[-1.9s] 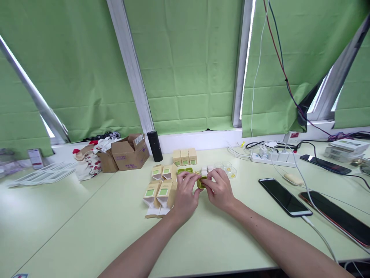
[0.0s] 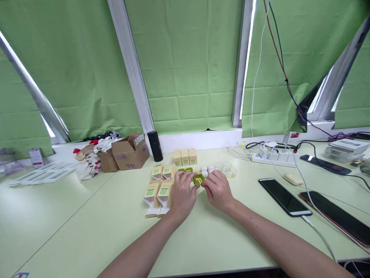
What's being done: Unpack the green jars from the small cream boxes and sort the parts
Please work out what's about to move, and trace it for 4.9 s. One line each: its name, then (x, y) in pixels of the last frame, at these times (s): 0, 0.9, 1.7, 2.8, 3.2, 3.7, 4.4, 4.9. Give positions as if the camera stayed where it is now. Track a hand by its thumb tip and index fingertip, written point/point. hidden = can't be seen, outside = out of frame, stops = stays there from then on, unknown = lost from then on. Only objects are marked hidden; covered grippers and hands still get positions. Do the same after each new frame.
green jar lid: (199, 180) (184, 170) (185, 171) (191, 174) stops
left hand: (195, 184)/(198, 175) (185, 174)/(179, 165) (187, 175)/(182, 166) (189, 173)/(188, 176) (182, 172)/(184, 176) (178, 180)/(180, 184) stops
right hand: (205, 182)/(203, 187) (200, 176)/(198, 178) (199, 173)/(198, 174) (204, 193)/(201, 195) (204, 194)/(202, 195) (204, 193)/(202, 195) (204, 193)/(201, 194) (198, 191)/(198, 185)

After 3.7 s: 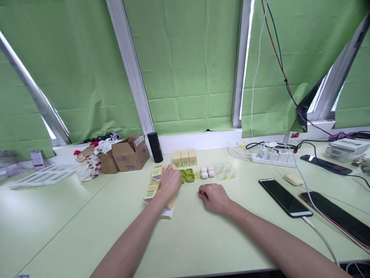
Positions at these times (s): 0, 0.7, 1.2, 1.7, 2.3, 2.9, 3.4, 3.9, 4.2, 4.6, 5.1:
small cream box with green label: (193, 159) (193, 159) (193, 159) (193, 159) (193, 159) (193, 159) (196, 158) (203, 174) (202, 188) stops
left hand: (178, 181)/(180, 186) (177, 181)/(180, 186) (177, 181)/(180, 184) (174, 180)/(179, 180) (182, 166)/(185, 165) (191, 163)/(193, 158) (196, 157)/(195, 152) (198, 174)/(200, 167) (199, 189)/(201, 180) (199, 192)/(196, 176) (196, 192)/(195, 178)
right hand: (203, 195)/(201, 196) (204, 195)/(201, 196) (198, 192)/(197, 186) (198, 192)/(196, 185) (202, 194)/(201, 193) (202, 193)/(199, 191) (202, 194)/(199, 191) (215, 181)/(212, 183) (214, 184)/(212, 185) (212, 189)/(212, 184) (212, 187)/(212, 184)

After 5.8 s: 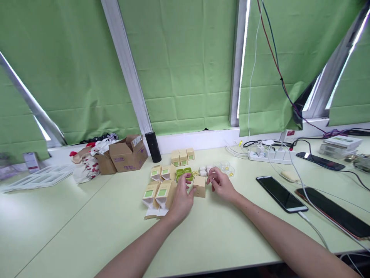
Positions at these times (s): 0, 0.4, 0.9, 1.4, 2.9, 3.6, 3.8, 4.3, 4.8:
left hand: (194, 188)/(192, 176) (199, 192)/(195, 177) (199, 189)/(195, 176) (195, 186)/(198, 180) (199, 192)/(198, 181) (198, 192)/(195, 174) (197, 193)/(195, 175) (196, 193)/(194, 175) (194, 194)/(199, 176)
right hand: (211, 181)/(210, 176) (211, 181)/(208, 175) (209, 178)/(208, 173) (204, 186)/(204, 175) (217, 172)/(211, 167) (208, 185)/(208, 189) (206, 190)/(208, 192) (207, 190)/(202, 187) (203, 186)/(202, 186)

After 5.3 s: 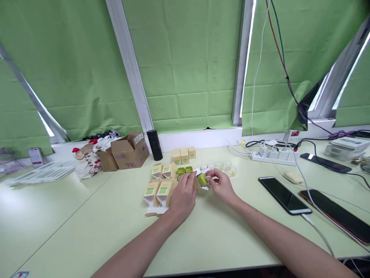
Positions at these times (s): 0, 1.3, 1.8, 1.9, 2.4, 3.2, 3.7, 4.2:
small cream box with green label: (196, 181) (191, 176) (188, 172) (187, 172) (190, 174) (196, 179) (201, 174) (199, 175)
clear jar with green lid: (202, 179) (213, 192) (208, 184) (208, 184) (208, 187) (209, 190) stops
left hand: (193, 189)/(197, 171) (184, 184)/(191, 166) (189, 177)/(181, 163) (189, 175)/(180, 164) (186, 176)/(185, 168) (192, 179)/(193, 170) (196, 183)/(195, 169) (199, 184)/(195, 170)
right hand: (206, 177)/(207, 179) (213, 187)/(215, 188) (209, 178)/(208, 179) (209, 176)/(207, 178) (209, 181)/(205, 183) (203, 180)/(201, 178) (207, 173)/(206, 174) (205, 175)/(205, 174)

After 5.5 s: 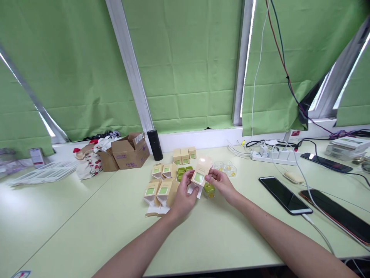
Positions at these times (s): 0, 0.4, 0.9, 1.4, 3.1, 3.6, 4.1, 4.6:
small cream box with green label: (199, 176) (201, 176) (201, 179) (199, 177) (200, 178) (190, 167) (210, 141) (215, 152)
left hand: (200, 187)/(196, 172) (197, 183)/(197, 173) (203, 190)/(195, 173) (198, 180)/(195, 173) (192, 182)/(190, 184) (193, 171)/(191, 174) (199, 178)/(196, 178) (201, 182)/(200, 181)
right hand: (205, 176)/(203, 176) (207, 174)/(205, 174) (205, 176)/(205, 174) (203, 179)/(202, 174) (208, 181)/(207, 173) (202, 177)/(202, 176) (215, 147)/(219, 144) (222, 155)/(223, 152)

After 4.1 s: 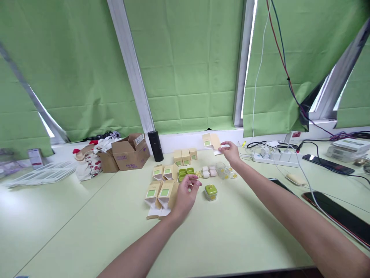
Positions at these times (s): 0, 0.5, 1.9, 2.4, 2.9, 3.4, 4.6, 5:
small cream box with green label: (212, 142) (217, 153) (222, 155) stops
clear jar with green lid: (210, 192) (210, 192) (210, 191) (202, 179) (206, 177) (205, 177) (202, 182) (203, 184)
left hand: (201, 180)/(198, 180) (203, 184)/(202, 182) (211, 198)/(210, 186) (202, 181)/(198, 174) (199, 183)/(200, 174) (200, 184)/(199, 174) (196, 181)/(196, 182) (197, 183)/(198, 185)
right hand: (217, 148)/(221, 145) (223, 156)/(225, 153) (215, 173)/(215, 172) (206, 183)/(203, 176) (213, 175)/(206, 177) (211, 177)/(207, 174) (205, 191)/(204, 174) (205, 192)/(202, 176)

